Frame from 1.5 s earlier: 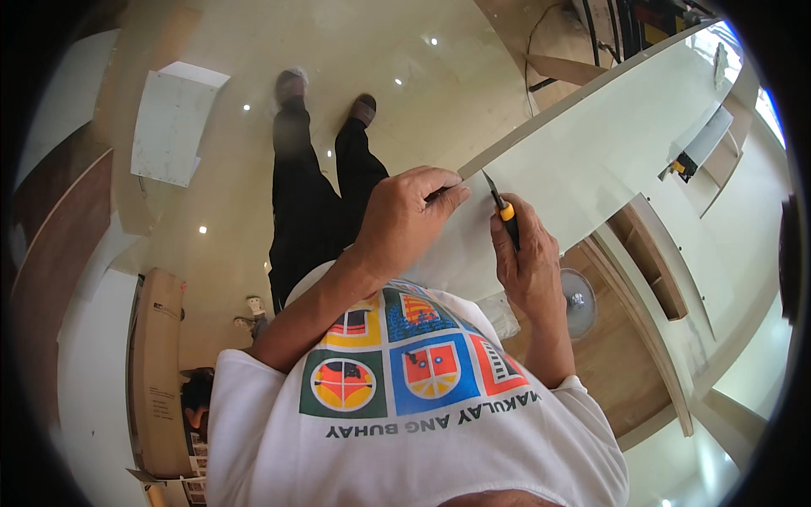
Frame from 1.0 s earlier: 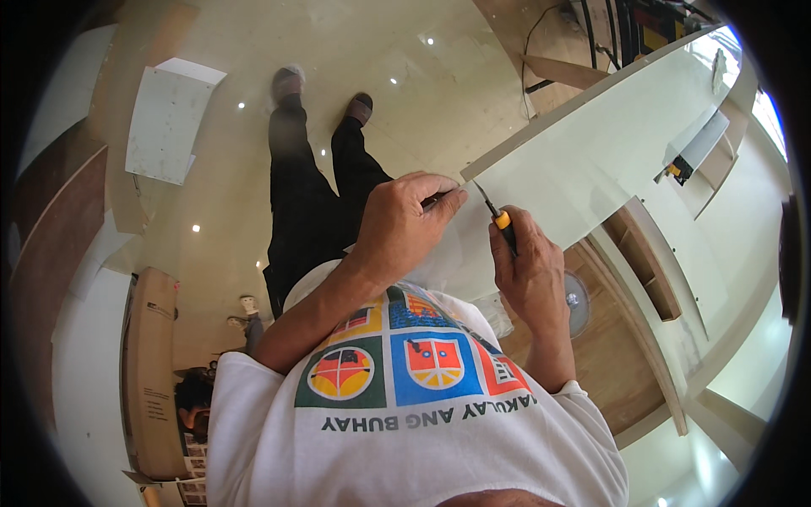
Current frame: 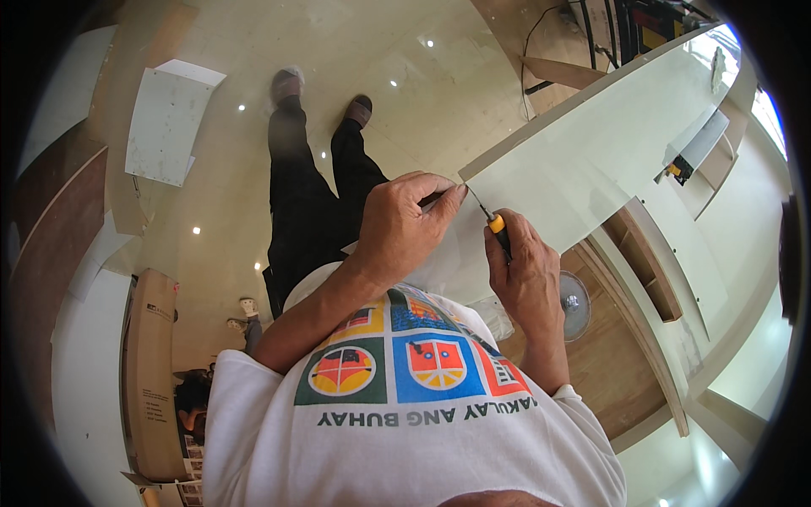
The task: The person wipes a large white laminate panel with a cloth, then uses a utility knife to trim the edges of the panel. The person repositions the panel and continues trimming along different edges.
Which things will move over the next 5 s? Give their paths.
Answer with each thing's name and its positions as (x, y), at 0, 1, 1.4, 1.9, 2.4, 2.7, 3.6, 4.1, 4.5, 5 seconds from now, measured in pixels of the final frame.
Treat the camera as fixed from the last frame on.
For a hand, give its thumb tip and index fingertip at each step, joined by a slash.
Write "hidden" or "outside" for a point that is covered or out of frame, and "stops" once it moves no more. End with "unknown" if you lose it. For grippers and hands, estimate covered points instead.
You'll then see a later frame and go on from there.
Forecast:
yellow and black utility knife: (497, 226) (493, 217) (496, 212) (495, 209) (486, 208) (481, 207) (480, 193) (491, 210) (522, 241) (528, 253)
left hand: (459, 192)/(451, 192) (458, 190)/(448, 188) (459, 192)/(451, 188) (458, 190)/(451, 186) (454, 194)/(448, 190) (453, 195)/(446, 192) (457, 179)/(439, 187) (425, 166)/(421, 165) (439, 158)/(431, 163) (465, 159)/(436, 166)
right hand: (489, 236)/(498, 219) (485, 224)/(498, 222) (487, 221)/(504, 218) (485, 216)/(503, 215) (480, 216)/(501, 219) (476, 216)/(497, 220) (485, 216)/(500, 216) (498, 223)/(510, 211) (537, 249)/(507, 203) (542, 267)/(507, 222)

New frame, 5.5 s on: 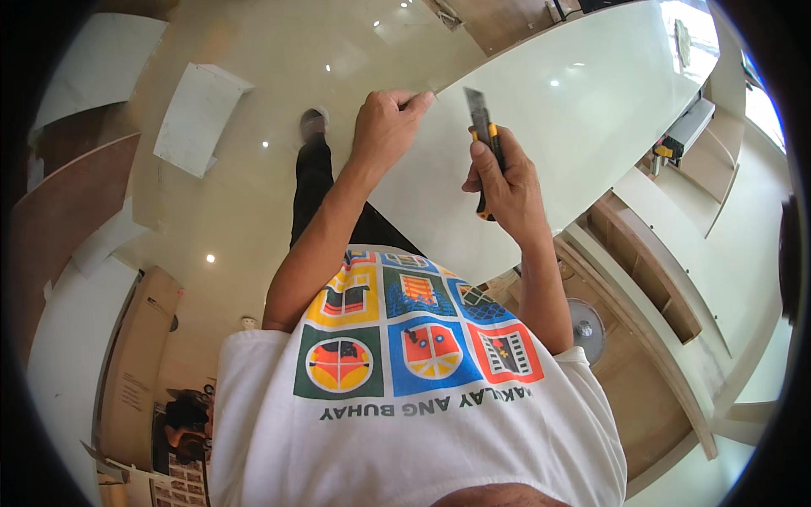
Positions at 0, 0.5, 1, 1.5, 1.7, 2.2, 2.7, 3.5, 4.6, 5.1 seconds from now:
yellow and black utility knife: (487, 144) (485, 131) (475, 128) (468, 127) (464, 122) (459, 120) (537, 153) (529, 243) (559, 235) (528, 149)
large white laminate panel: (577, 120) (577, 120) (577, 120) (577, 120) (577, 120) (577, 120) (577, 120) (604, 103) (583, 121) (594, 135)
left hand: (429, 96)/(411, 122) (438, 106)/(427, 117) (439, 104)/(429, 115) (440, 104)/(431, 113) (437, 104)/(428, 118) (436, 108)/(428, 121) (440, 109)/(434, 113) (411, 87)/(397, 93) (444, 66)/(433, 69) (461, 73)/(455, 82)
right hand: (476, 146)/(475, 140) (475, 137)/(485, 133) (469, 132)/(480, 133) (467, 134)/(481, 140) (464, 133)/(479, 140) (462, 128)/(475, 136) (517, 146)/(529, 159) (529, 225)/(524, 230) (566, 216)/(560, 215) (521, 158)/(523, 147)

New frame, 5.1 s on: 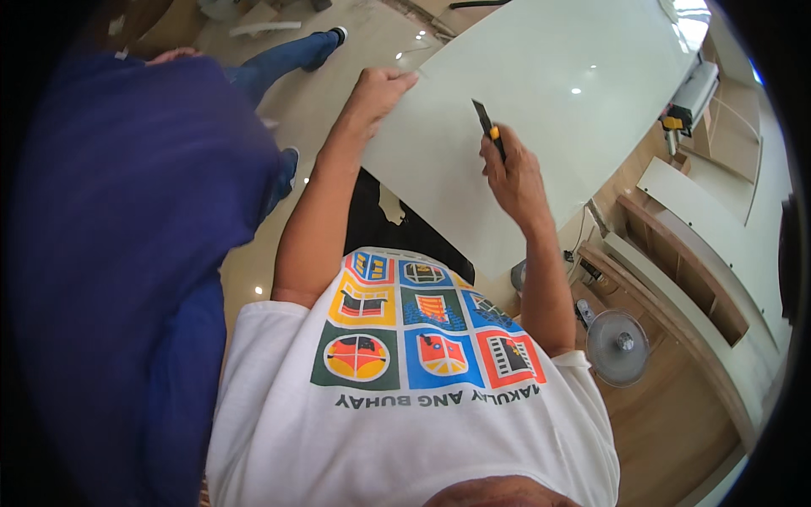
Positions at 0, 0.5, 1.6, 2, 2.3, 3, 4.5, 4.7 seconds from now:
yellow and black utility knife: (494, 134) (465, 93) (462, 96) (457, 98) (451, 96) (449, 105) (462, 110) (458, 109)
large white laminate panel: (558, 101) (574, 81) stops
left hand: (417, 78)/(418, 88) (432, 81)/(427, 90) (439, 84)/(431, 93) (437, 84)/(426, 95) (434, 89)/(423, 95) (433, 98)/(422, 99) stops
right hand: (486, 145)/(490, 135) (461, 100)/(470, 95) (466, 105)/(482, 111) (464, 104)/(477, 110) (462, 107)/(471, 110) (463, 113)/(467, 116) (466, 118)/(480, 124) (466, 118)/(478, 125)

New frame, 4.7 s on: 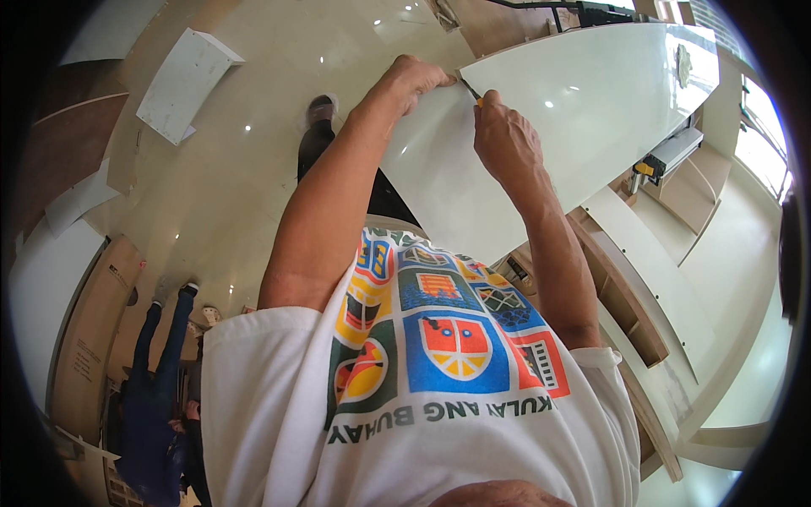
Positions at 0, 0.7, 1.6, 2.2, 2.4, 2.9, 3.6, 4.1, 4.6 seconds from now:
yellow and black utility knife: (479, 100) (482, 102) (484, 110) (475, 107) (470, 108) (553, 184) (522, 234) (539, 207) (551, 215)
large white laminate panel: (580, 109) (580, 109) (580, 109) (580, 109) (580, 109) (580, 109) (596, 109) (616, 95) (617, 105)
left hand: (454, 80)/(439, 80) (452, 84)/(439, 79) (453, 86)/(440, 84) (446, 86)/(434, 84) (444, 89)/(430, 86) (431, 79)/(420, 68) (448, 78)/(445, 58) (484, 33)/(473, 17) (463, 29)/(447, 9)
right hand: (484, 111)/(492, 121) (486, 112)/(495, 120) (487, 120)/(496, 129) (484, 118)/(488, 126) (472, 116)/(483, 123) (544, 184)/(550, 194) (522, 215)/(517, 217) (542, 187)/(534, 190) (543, 198)/(549, 213)

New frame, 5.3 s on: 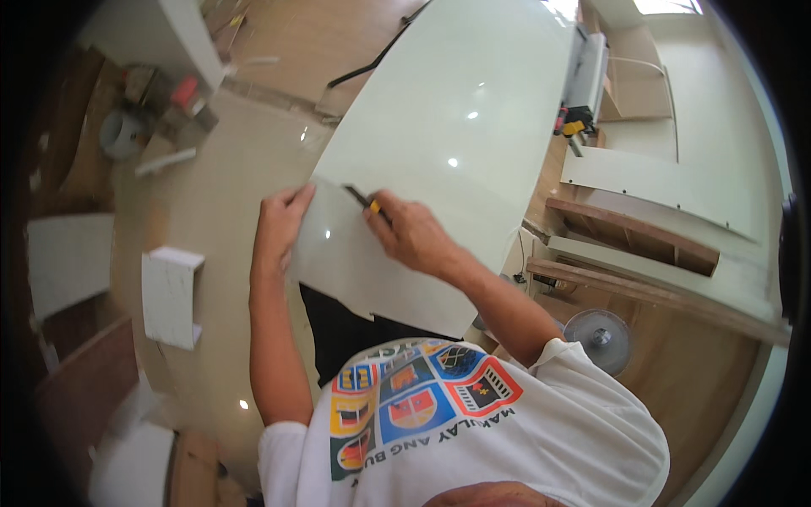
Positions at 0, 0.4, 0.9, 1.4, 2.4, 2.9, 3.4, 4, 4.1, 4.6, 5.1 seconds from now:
yellow and black utility knife: (374, 207) (374, 195) (378, 187) (367, 185) (359, 185) (361, 185) (374, 191) (369, 190) (367, 189) (367, 191) (379, 195)
left hand: (312, 186)/(319, 196) (324, 175)/(317, 210) (328, 178)/(324, 202) (330, 179)/(326, 194) (334, 179)/(325, 190) (340, 182)/(331, 190) (343, 181)/(336, 187) (343, 182)/(336, 188) (342, 183)/(336, 189) (347, 185)/(342, 190) (348, 185)/(341, 190)
right hand: (372, 215)/(382, 212) (366, 201)/(380, 195) (371, 195)/(384, 189) (366, 193)/(380, 188) (382, 193)/(385, 194) (382, 190)/(385, 192) (377, 197)/(395, 195) (392, 197)/(395, 200) (392, 197)/(394, 200) (387, 197)/(393, 199) (388, 199)/(400, 200)

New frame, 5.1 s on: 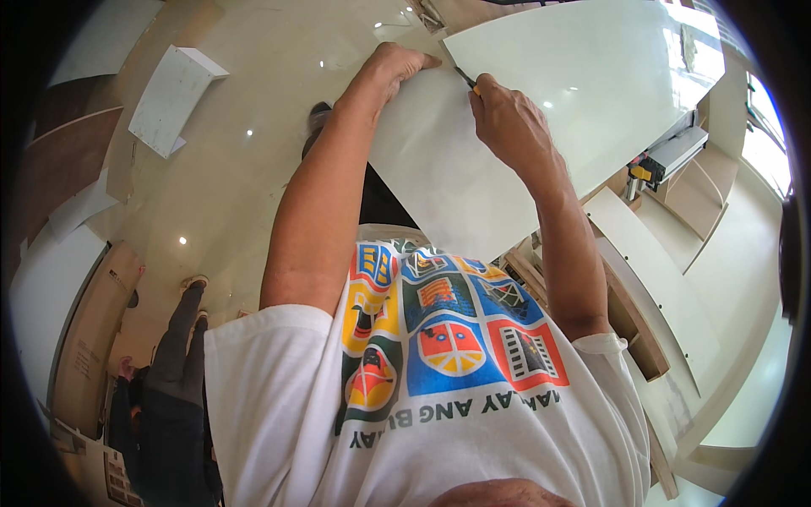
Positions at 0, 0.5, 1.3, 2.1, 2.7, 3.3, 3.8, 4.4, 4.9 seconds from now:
yellow and black utility knife: (474, 87) (468, 84) (470, 85) (497, 89) (489, 82) (511, 80) (496, 86) (486, 115) (480, 110)
left hand: (442, 64)/(426, 67) (438, 67)/(425, 70) (433, 57)/(416, 45) (442, 54)/(433, 64) (449, 52)/(443, 72) (463, 60)/(439, 91) (466, 69)/(439, 66) (443, 74)/(425, 76) (448, 79)/(429, 78)
right hand: (481, 96)/(490, 105) (475, 98)/(484, 107) (486, 104)/(484, 107) (490, 92)/(501, 101) (463, 94)/(490, 91) (487, 89)/(507, 94) (471, 97)/(496, 98) (483, 119)/(494, 126) (484, 120)/(493, 127)

